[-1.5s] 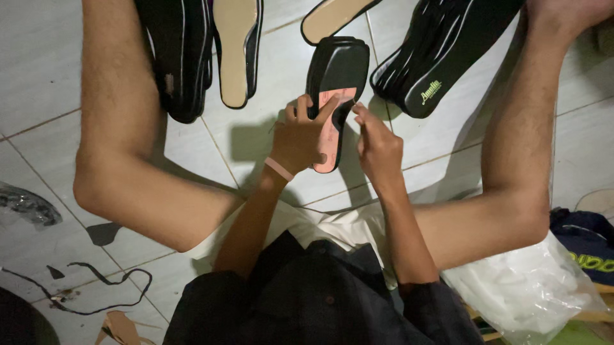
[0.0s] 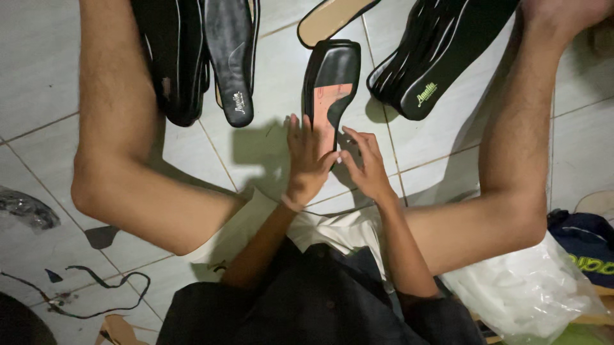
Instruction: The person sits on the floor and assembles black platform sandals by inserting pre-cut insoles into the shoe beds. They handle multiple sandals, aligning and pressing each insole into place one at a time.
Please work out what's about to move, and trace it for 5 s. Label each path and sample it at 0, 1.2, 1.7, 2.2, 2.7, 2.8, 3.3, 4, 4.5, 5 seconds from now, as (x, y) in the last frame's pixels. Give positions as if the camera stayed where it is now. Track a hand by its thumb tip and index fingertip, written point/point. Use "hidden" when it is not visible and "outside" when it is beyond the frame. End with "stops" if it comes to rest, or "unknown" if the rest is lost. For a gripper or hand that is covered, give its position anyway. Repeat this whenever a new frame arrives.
pink paper template: (325, 120) (322, 127) (322, 127) (325, 130) (325, 130) (325, 130) (326, 128) (250, 96) (328, 125) (322, 128)
thin marking pen: hidden hidden hidden hidden (353, 108) (351, 107) (360, 132) (366, 133) hidden hidden
black insole: (333, 98) (333, 98) (333, 98) (333, 98) (333, 98) (333, 98) (333, 98) (283, 74) (231, 74) (231, 74)
left hand: (338, 151)/(316, 120) (312, 174)/(315, 132) (317, 167)/(317, 131) (319, 156)/(323, 108) (317, 156)/(331, 98) (316, 157)/(331, 100) (325, 151)/(325, 102) (275, 123)/(279, 120) (324, 136)/(311, 125) (317, 175)/(318, 130)
right hand: (344, 154)/(348, 132) (325, 168)/(332, 130) (325, 167)/(331, 131) (371, 133)/(366, 127) (362, 119)/(358, 109) (359, 120)/(356, 108) (379, 147)/(371, 139) (393, 143)/(382, 135) (354, 148)/(354, 137) (328, 168)/(330, 131)

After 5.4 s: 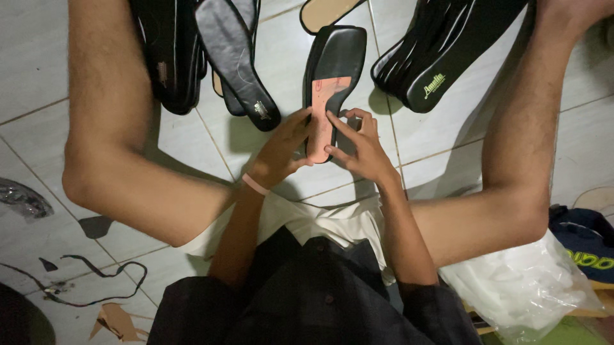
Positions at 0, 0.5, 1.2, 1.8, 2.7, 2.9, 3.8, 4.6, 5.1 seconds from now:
pink paper template: (321, 115) (322, 115) (326, 117) (324, 120) (225, 65) (244, 77) (323, 115) stops
black insole with tan underside: (334, 88) (334, 88) (334, 88) (334, 88) (248, 54) (258, 42) (288, 50) stops
left hand: (312, 166)/(316, 121) (313, 165)/(317, 119) (313, 140)/(325, 102) (318, 126)/(337, 87) (244, 91)/(241, 84) (258, 96)/(263, 95) (314, 163)/(317, 121) (316, 167)/(316, 121) (318, 166)/(316, 119)
right hand: (327, 153)/(328, 117) (326, 151)/(328, 116) (377, 113)/(369, 113) (347, 126)/(337, 109) (390, 131)/(379, 122) (389, 132)/(378, 125) (328, 148)/(330, 114) stops

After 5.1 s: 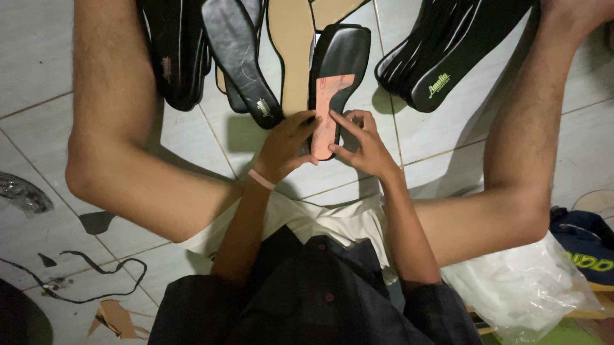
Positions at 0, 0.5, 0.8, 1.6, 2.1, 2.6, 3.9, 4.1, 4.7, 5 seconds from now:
pink paper template: (325, 113) (325, 113) (327, 115) (324, 112) (322, 92) (310, 88) (325, 113) (325, 112) (327, 113) (328, 116)
black insole: (338, 86) (338, 86) (338, 86) (338, 86) (335, 84) (263, 53) stops
left hand: (320, 165)/(319, 118) (324, 147)/(321, 119) (325, 139)/(332, 94) (334, 118)/(346, 76) (330, 118)/(315, 98) (311, 102)/(309, 96) (319, 162)/(320, 110) (322, 162)/(320, 111) (324, 145)/(323, 113) (323, 139)/(342, 82)
right hand: (331, 150)/(332, 114) (334, 142)/(342, 114) (379, 113)/(372, 116) (342, 134)/(333, 123) (382, 130)/(369, 124) (390, 125)/(379, 127) (332, 145)/(333, 115) (332, 145)/(334, 114) (357, 119)/(360, 104) (380, 110)/(373, 104)

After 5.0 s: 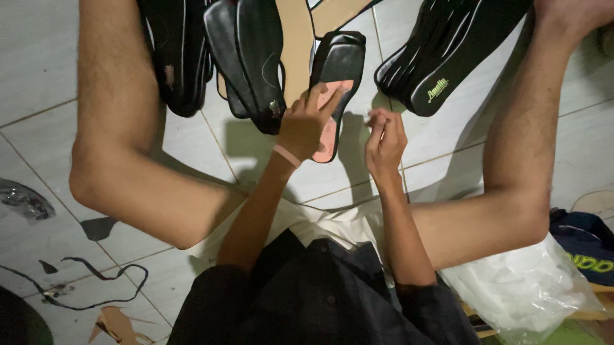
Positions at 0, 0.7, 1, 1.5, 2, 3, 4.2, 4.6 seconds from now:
pink paper template: (328, 122) (325, 119) (325, 112) (306, 97) (325, 109) (326, 118) stops
thin marking pen: hidden hidden (362, 119) (361, 123) hidden hidden (360, 95) (355, 100)
black insole: (336, 94) (336, 94) (333, 96) (322, 88) (245, 72) stops
left hand: (323, 143)/(341, 88) (328, 131)/(345, 84) (332, 126)/(323, 105) (333, 127)/(295, 102) (349, 141)/(307, 103) (320, 166)/(323, 122) (315, 158)/(331, 105) (315, 157)/(335, 93)
right hand: (378, 115)/(372, 109) (348, 144)/(338, 132) (384, 132)/(375, 124) (384, 129)/(375, 121) (361, 132)/(359, 127) (329, 154)/(333, 118) (369, 116)/(364, 106) (363, 109)/(360, 100)

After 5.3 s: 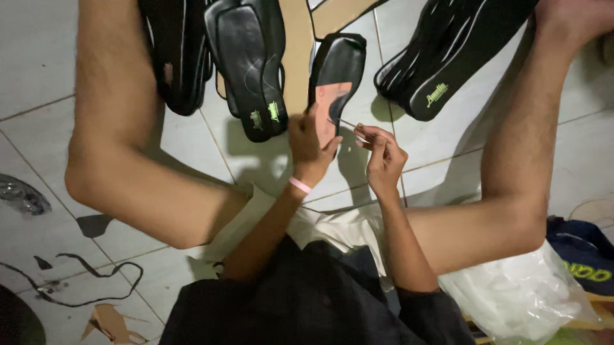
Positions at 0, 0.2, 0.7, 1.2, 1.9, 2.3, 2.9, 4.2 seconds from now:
pink paper template: (326, 113) (314, 101) (230, 70) (316, 95) (323, 106) (324, 114) stops
black insole: (333, 91) (326, 84) (233, 35) (235, 55) stops
black insole: hidden hidden (313, 83) (316, 71) (334, 82) stops
left hand: (346, 138)/(315, 93) (327, 122)/(296, 95) (267, 98)/(236, 70) (330, 113)/(305, 78) (346, 130)/(313, 91) (326, 163)/(324, 110) (333, 159)/(324, 111) (319, 151)/(334, 94)
right hand: (380, 135)/(367, 127) (386, 132)/(372, 126) (388, 127)/(375, 122) (329, 129)/(338, 100) (340, 131)/(344, 104) (324, 161)/(334, 116) (325, 158)/(332, 110) (380, 107)/(372, 104)

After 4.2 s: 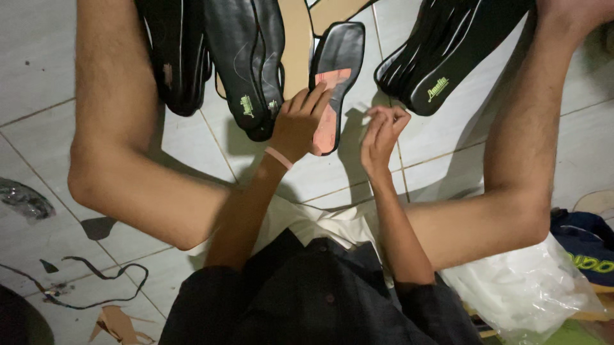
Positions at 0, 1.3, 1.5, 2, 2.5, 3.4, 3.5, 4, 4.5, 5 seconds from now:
pink paper template: (327, 110) (326, 96) (307, 85) (324, 97) (322, 111) (322, 111) (322, 110) (324, 113) (322, 115) (325, 107)
thin marking pen: hidden (356, 114) (362, 111) hidden hidden hidden hidden (349, 99) (337, 96) (351, 113)
black insole: (336, 81) (333, 80) (322, 68) (291, 68) stops
left hand: (319, 148)/(333, 90) (345, 123)/(324, 82) (318, 101)/(303, 72) (337, 117)/(324, 86) (316, 148)/(318, 102) (317, 151)/(324, 111) (315, 145)/(323, 114) (313, 145)/(335, 83) (316, 146)/(337, 80) (340, 130)/(328, 80)
right hand: (380, 103)/(371, 99) (381, 123)/(369, 116) (386, 119)/(374, 113) (378, 112)/(371, 113) (324, 150)/(329, 108) (322, 147)/(339, 100) (329, 137)/(351, 96) (358, 102)/(354, 90) (342, 113)/(335, 98) (369, 123)/(361, 115)

